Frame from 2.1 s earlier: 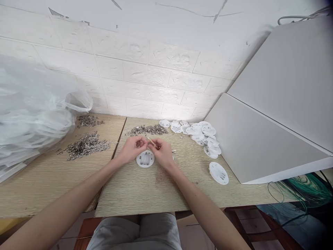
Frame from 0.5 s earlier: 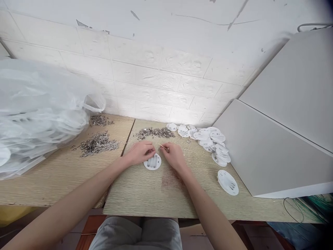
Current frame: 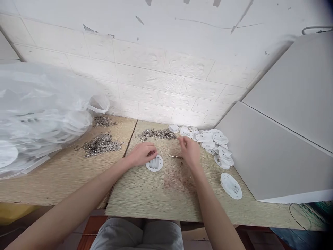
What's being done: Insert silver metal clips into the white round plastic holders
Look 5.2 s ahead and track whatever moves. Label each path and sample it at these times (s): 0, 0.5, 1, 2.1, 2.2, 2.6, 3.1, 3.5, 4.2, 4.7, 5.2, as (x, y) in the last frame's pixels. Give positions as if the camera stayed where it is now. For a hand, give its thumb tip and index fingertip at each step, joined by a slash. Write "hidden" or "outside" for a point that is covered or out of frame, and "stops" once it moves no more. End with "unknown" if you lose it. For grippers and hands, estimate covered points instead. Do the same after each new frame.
white round plastic holder: (154, 162) (154, 162) (154, 162) (154, 162) (154, 162) (154, 162) (154, 162) (154, 162) (155, 158) (160, 148) (160, 149)
white round plastic holder: (202, 138) (200, 138) (190, 140) (179, 144) (179, 144) (179, 145) (180, 145) stops
thin wooden stick: (180, 138) (184, 140) (189, 142) (177, 143) (177, 143) (176, 143) (169, 143) (169, 145) (161, 149) (168, 147) (169, 144)
left hand: (157, 153)/(154, 156) (157, 153)/(155, 156) (154, 142)/(155, 147) (125, 143)/(125, 141) (127, 145)/(127, 142) (129, 145)/(129, 147) (159, 142)/(156, 144) (165, 144)/(161, 146) (158, 172)/(166, 146) (162, 153)/(157, 138) (163, 153)/(162, 140)
right hand: (180, 138)/(179, 147) (202, 145)/(200, 139) (188, 138)/(184, 134) (175, 142)/(176, 148) (176, 142)/(176, 148) (176, 143)/(177, 149) (167, 144)/(165, 144) (162, 146)/(163, 149) (159, 152)/(161, 155) (165, 147)/(166, 150) (165, 145)/(167, 149)

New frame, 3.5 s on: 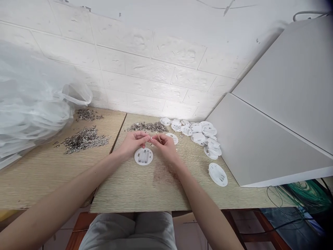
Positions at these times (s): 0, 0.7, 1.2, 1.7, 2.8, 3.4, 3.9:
white round plastic holder: (144, 156) (145, 152) (149, 142) (150, 142) (149, 139) (143, 136) (145, 137)
thin wooden stick: (158, 138) (150, 143) (158, 140) (159, 137) (161, 137) (163, 145) (158, 138)
left hand: (153, 137)/(150, 139) (147, 166)/(155, 139) (151, 146)/(146, 131) (152, 146)/(151, 133) (152, 139)/(153, 131) (144, 127)/(148, 131) (142, 127)/(149, 130)
right hand: (151, 139)/(152, 143) (148, 145)/(150, 148) (154, 140)/(156, 143) (154, 138)/(156, 142) (158, 138)/(158, 144) (162, 147)/(165, 151) (156, 139)/(154, 140)

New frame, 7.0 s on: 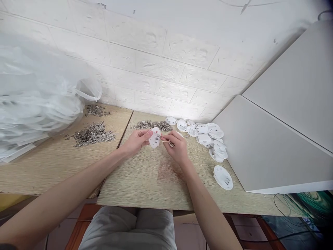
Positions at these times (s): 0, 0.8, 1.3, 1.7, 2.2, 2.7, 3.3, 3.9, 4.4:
thin wooden stick: (166, 142) (165, 146) (167, 142) (167, 144) (166, 145) (166, 145) (166, 149) (162, 149) (166, 145)
left hand: (153, 131)/(159, 135) (158, 137)/(162, 137) (154, 131)/(160, 135) (154, 131)/(160, 136) (154, 131)/(160, 136) (154, 131)/(160, 135) (159, 138)/(162, 137) (159, 138)/(162, 135) (156, 135)/(161, 136)

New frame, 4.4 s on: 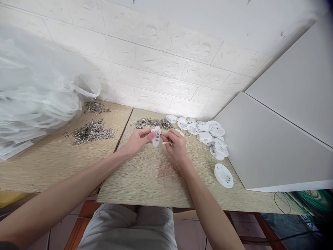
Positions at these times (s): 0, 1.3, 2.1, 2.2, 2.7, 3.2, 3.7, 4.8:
left hand: (156, 133)/(162, 134) (158, 134)/(162, 131) (156, 132)/(162, 131) (156, 133)/(162, 131) (157, 133)/(162, 131) (156, 132)/(162, 130) (159, 136)/(163, 134) (161, 141)/(162, 133)

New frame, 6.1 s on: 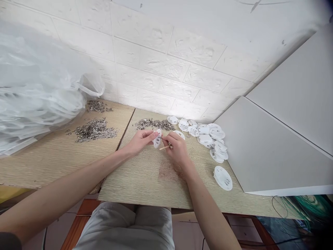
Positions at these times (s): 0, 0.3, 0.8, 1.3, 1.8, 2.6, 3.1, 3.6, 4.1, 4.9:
white round plastic holder: (157, 138) (158, 138) (157, 141) (159, 138) (155, 133) (156, 131) (151, 132) (149, 137) (152, 136) (148, 141)
thin wooden stick: (164, 147) (166, 146) (168, 151) (171, 146) (164, 143) hidden hidden hidden hidden (160, 132)
left hand: (159, 133)/(162, 139) (159, 132)/(163, 137) (162, 135)/(163, 141) (161, 134)/(164, 137) (157, 129)/(159, 128) (158, 133)/(159, 124) (151, 122)/(154, 124) (151, 133)/(154, 127) (154, 133)/(156, 129) (150, 136)/(151, 135)
right hand: (165, 139)/(162, 143) (165, 139)/(161, 142) (164, 140)/(162, 147) (165, 138)/(162, 140) (166, 143)/(161, 141) (159, 130)/(156, 127) (156, 128)/(154, 128) (152, 131)/(151, 131) (154, 131)/(152, 133) (151, 133)/(151, 135)

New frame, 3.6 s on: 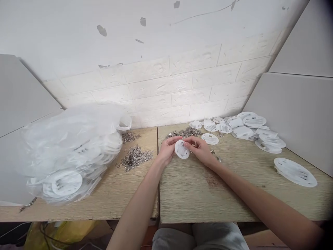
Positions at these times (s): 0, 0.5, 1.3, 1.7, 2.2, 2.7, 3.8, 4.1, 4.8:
white round plastic holder: (182, 149) (185, 148) (183, 154) (183, 155) (183, 157) (176, 178) (176, 176) (187, 157) (187, 152)
left hand: (183, 145)/(183, 139) (186, 144)/(185, 140) (182, 149)/(183, 147) (180, 149)/(181, 148) (180, 150)/(182, 151) (176, 171)/(181, 174) (179, 169)/(183, 170) (190, 150)/(185, 150) (188, 145)/(185, 144)
right hand: (183, 143)/(182, 143) (185, 143)/(183, 145) (184, 145)/(182, 147) (183, 145)/(184, 149) (183, 148)/(183, 150) (188, 141)/(188, 146) (185, 144)/(188, 151) (190, 140)/(190, 146) (187, 144)/(186, 145)

